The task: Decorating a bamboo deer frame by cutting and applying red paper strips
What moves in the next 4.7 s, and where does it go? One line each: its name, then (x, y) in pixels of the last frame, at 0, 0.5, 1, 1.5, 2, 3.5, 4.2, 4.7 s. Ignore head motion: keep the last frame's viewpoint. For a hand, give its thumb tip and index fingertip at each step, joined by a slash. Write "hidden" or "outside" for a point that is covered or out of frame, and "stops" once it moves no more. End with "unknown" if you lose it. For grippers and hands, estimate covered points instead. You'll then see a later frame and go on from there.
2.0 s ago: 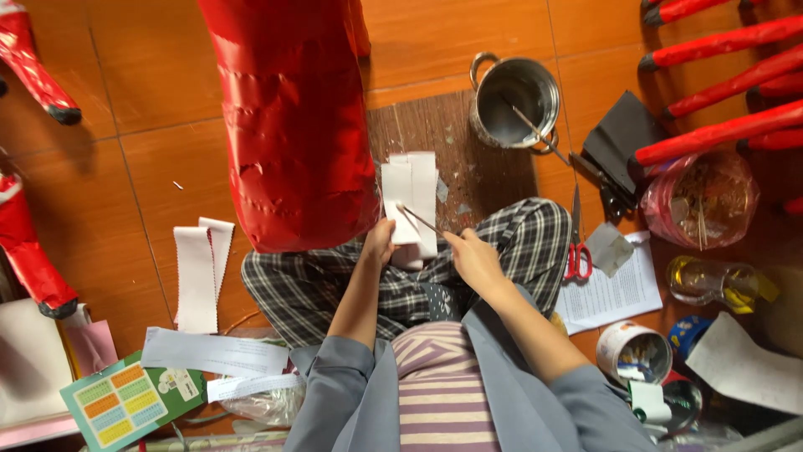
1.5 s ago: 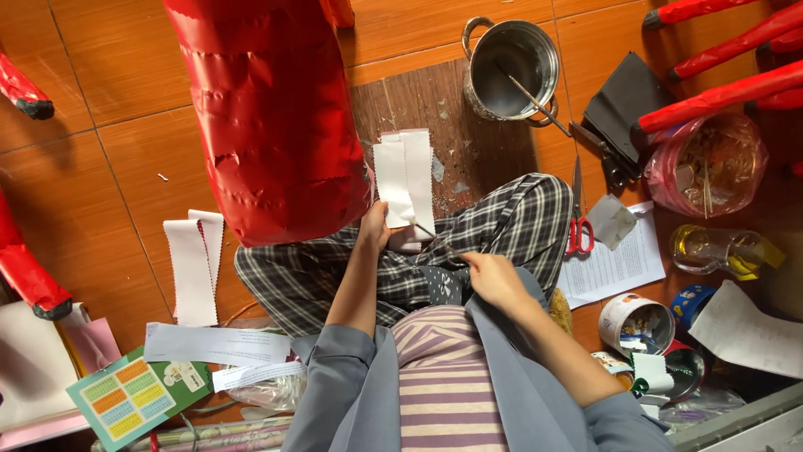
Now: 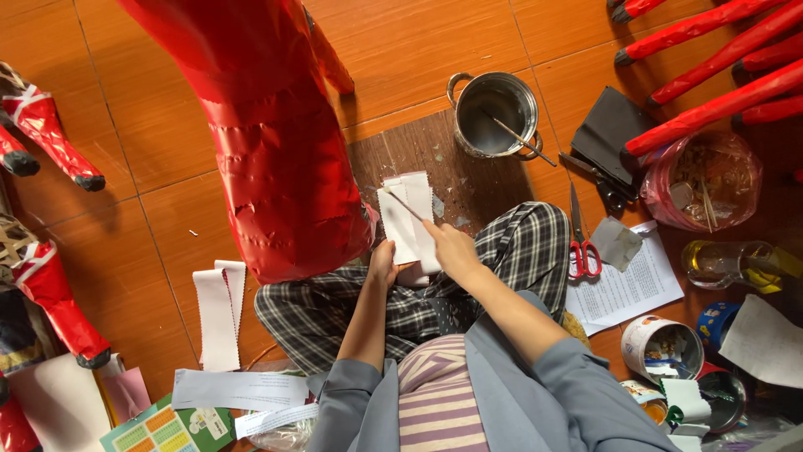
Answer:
wooden glue stick: (408, 208) (440, 218) (526, 141) (528, 152) stops
short white-backed red paper strip: (398, 225) (405, 224) (404, 224) (406, 230) (420, 234) outside outside outside
red-papered deer frame with woven bamboo head: (270, 132) (270, 132) (270, 132) (270, 132) (270, 132) (229, 56) (229, 62) (223, 55)
left hand: (395, 237)/(393, 234) (400, 238)/(398, 234) (397, 241)/(402, 236) (391, 234)/(399, 223) (407, 258)/(398, 236) outside outside outside
right hand: (439, 240)/(424, 223) (462, 249)/(445, 233) (543, 178)/(525, 165) (434, 261)/(426, 263) (440, 241)/(441, 241) outside outside outside

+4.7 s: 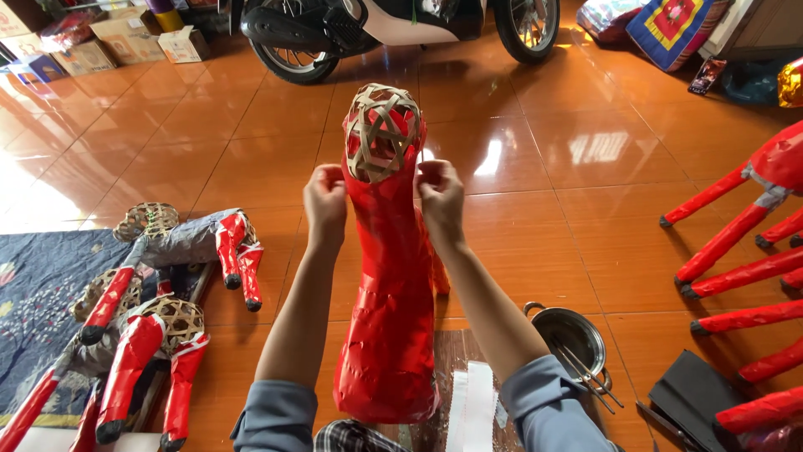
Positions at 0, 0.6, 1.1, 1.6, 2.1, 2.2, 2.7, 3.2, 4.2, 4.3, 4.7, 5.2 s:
red-papered deer frame with woven bamboo head: (391, 264) (390, 262) (391, 266) (398, 271) (402, 276) (403, 277) (407, 274) (393, 266) (394, 268) (395, 267) (386, 275) (395, 267)
left hand: (348, 185)/(350, 169) (341, 191)/(374, 197) (397, 207)/(325, 170) (413, 198)/(327, 172) (416, 197)/(328, 176) (413, 197)/(328, 176) (412, 202)/(335, 174) (334, 188)/(369, 179) (336, 194)/(372, 195) (333, 197)/(362, 192) (333, 185)/(372, 196) (331, 186)/(368, 186)
right hand: (420, 184)/(420, 168) (417, 154)/(418, 161) (428, 194)/(419, 174) (417, 205)/(407, 164) (417, 200)/(405, 169) (413, 195)/(406, 167) (405, 176)/(416, 169) (410, 188)/(412, 181) (435, 175)/(430, 171) (442, 193)/(432, 179) (394, 221)/(405, 186) (425, 204)/(411, 190)

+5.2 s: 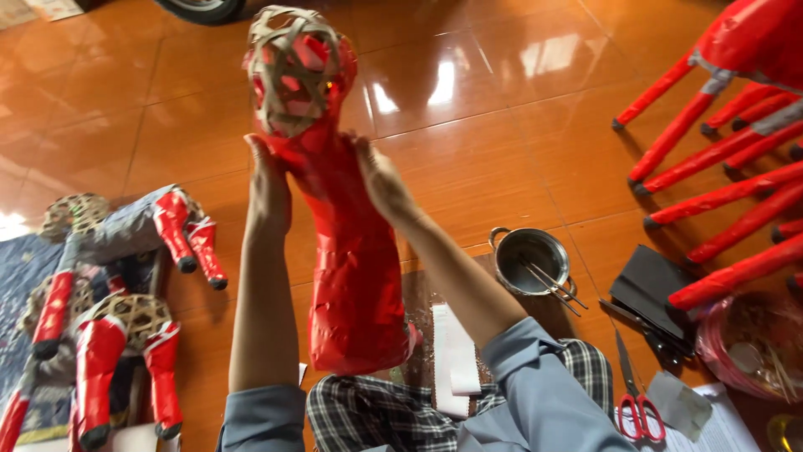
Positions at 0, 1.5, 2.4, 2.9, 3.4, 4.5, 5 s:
left hand: (243, 138)/(294, 131) (252, 137)/(294, 119) (250, 140)/(292, 122) (239, 150)/(279, 133) (291, 350)/(300, 350) (262, 413)/(253, 406) outside
right hand: (363, 141)/(346, 128) (335, 123)/(328, 92) (338, 120)/(349, 95) (366, 134)/(367, 106) (470, 308)/(475, 298) (455, 358)/(453, 352) (465, 375)/(462, 372)

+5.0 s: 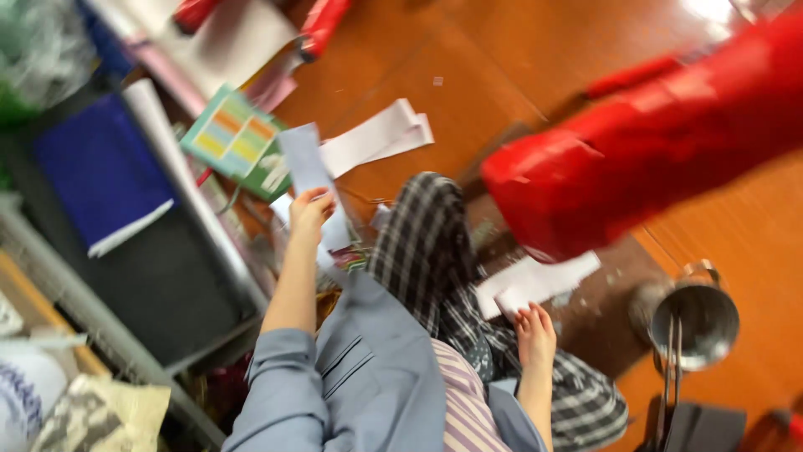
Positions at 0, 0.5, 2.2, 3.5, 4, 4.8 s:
long white-backed red paper strip: (368, 139) (375, 172) hidden (572, 302) (561, 304) (569, 363)
left hand: (331, 196)/(327, 190) (378, 172)/(375, 146) (475, 285)/(484, 280) (651, 377)/(644, 390) (619, 351)/(608, 340) (573, 401)/(559, 405)
right hand: (533, 309)/(532, 303) (534, 335)/(531, 330) (536, 344)/(521, 328) (558, 378)/(554, 361) (582, 385)/(569, 382) outside/(751, 442)

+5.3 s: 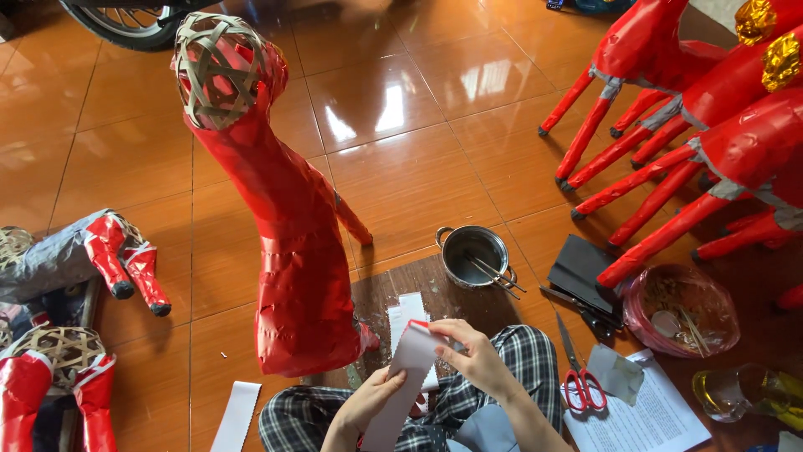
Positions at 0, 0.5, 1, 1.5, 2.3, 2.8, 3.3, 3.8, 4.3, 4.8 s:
long white-backed red paper strip: (404, 374) (405, 377) (403, 338) (403, 334) (406, 347) (394, 331) (411, 351) (401, 357) (394, 363) (392, 371)
left hand: (407, 369)/(418, 375) (413, 371)/(425, 382) (404, 330)/(416, 336) (396, 327)/(412, 333) (400, 342)/(420, 361) (397, 328)/(408, 336) (401, 363)/(415, 371) (398, 359)/(413, 358) (395, 360)/(406, 348) (369, 341)/(410, 358)
right hand: (436, 351)/(427, 328) (437, 349)/(432, 327) (420, 378)/(430, 381) (425, 377)/(427, 388) (490, 294)/(481, 269) (419, 381)/(424, 392) (493, 284)/(483, 261) (452, 329)/(443, 320) (420, 337)/(422, 313) (429, 351)/(432, 346)

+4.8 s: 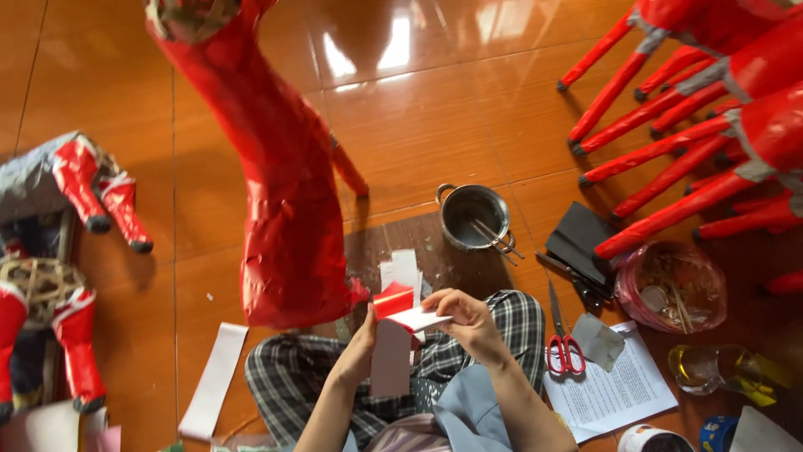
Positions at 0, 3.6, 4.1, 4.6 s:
long white-backed red paper strip: (394, 336) (300, 354) (330, 361) (352, 353)
right hand: (434, 320)/(438, 316) (347, 330)/(337, 326) (460, 327)/(427, 317) (596, 304)/(593, 288)

